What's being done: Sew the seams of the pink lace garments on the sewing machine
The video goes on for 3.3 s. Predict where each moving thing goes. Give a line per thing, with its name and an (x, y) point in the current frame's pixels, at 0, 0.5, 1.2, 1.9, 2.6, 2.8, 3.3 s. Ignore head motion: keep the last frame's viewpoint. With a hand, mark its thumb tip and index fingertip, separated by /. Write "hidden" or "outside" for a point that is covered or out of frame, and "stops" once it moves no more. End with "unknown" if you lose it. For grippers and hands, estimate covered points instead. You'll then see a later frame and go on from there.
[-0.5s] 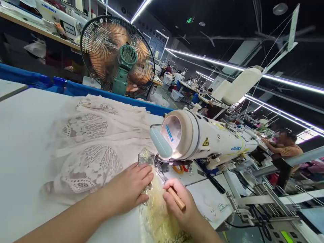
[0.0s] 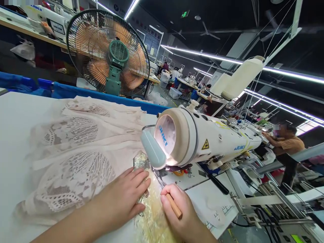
wooden-handled awl: (171, 202) (172, 202) (168, 204) (153, 191) hidden hidden hidden
left hand: (140, 206)/(151, 183) (140, 206)/(151, 183) (142, 207)/(151, 185) (145, 210)/(147, 190) (147, 210)/(151, 193) (146, 212)/(151, 193) (142, 212)/(150, 197)
right hand: (165, 197)/(162, 200) (165, 197)/(163, 201) (163, 199)/(160, 202) (147, 186)/(152, 193) (145, 180)/(151, 186) stops

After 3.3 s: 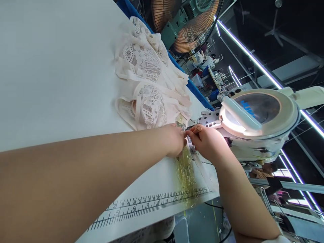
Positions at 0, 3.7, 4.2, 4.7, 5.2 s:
pink lace garment: hidden outside (200, 190) (166, 129) (158, 121)
right hand: (188, 133)/(191, 140) outside/(218, 241) (210, 203)/(201, 194) (186, 150)/(183, 152) (199, 182)/(198, 171)

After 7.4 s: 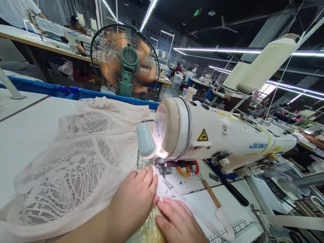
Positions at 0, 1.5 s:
left hand: (157, 193)/(157, 176) (141, 206)/(147, 203)
right hand: outside/(155, 221) outside/(158, 238)

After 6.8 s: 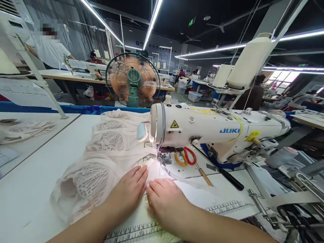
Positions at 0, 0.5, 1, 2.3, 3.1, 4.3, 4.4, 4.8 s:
pink lace garment: (89, 186) (94, 174) (95, 177) (97, 173) (95, 175) (102, 166) (103, 166) (107, 159)
left hand: (142, 183)/(148, 172) (149, 185)/(153, 171) (156, 176)/(157, 165) (152, 185)/(159, 169) (151, 186)/(159, 170) (150, 174)/(161, 170) (151, 173)/(161, 169) (151, 161)/(159, 160)
right hand: (148, 204)/(149, 194) (152, 219)/(153, 193) (159, 201)/(159, 186) (162, 205)/(165, 189) (161, 202)/(164, 188) (160, 195)/(162, 183) (161, 196)/(162, 183) (160, 200)/(162, 186)

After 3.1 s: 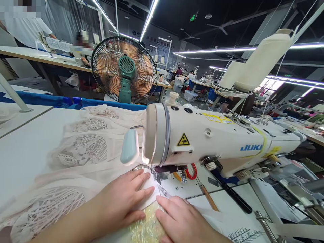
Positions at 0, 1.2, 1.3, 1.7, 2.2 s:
pink lace garment: (53, 208) (63, 199) (63, 199) (74, 184) (63, 183)
left hand: (141, 215)/(153, 191) (140, 198)/(156, 191) (142, 197)/(156, 190) (143, 179)/(153, 175) (71, 233)/(79, 207)
right hand: (154, 240)/(159, 217) (154, 232)/(156, 211) (154, 233)/(156, 211) (153, 238)/(157, 215) (156, 233)/(154, 217)

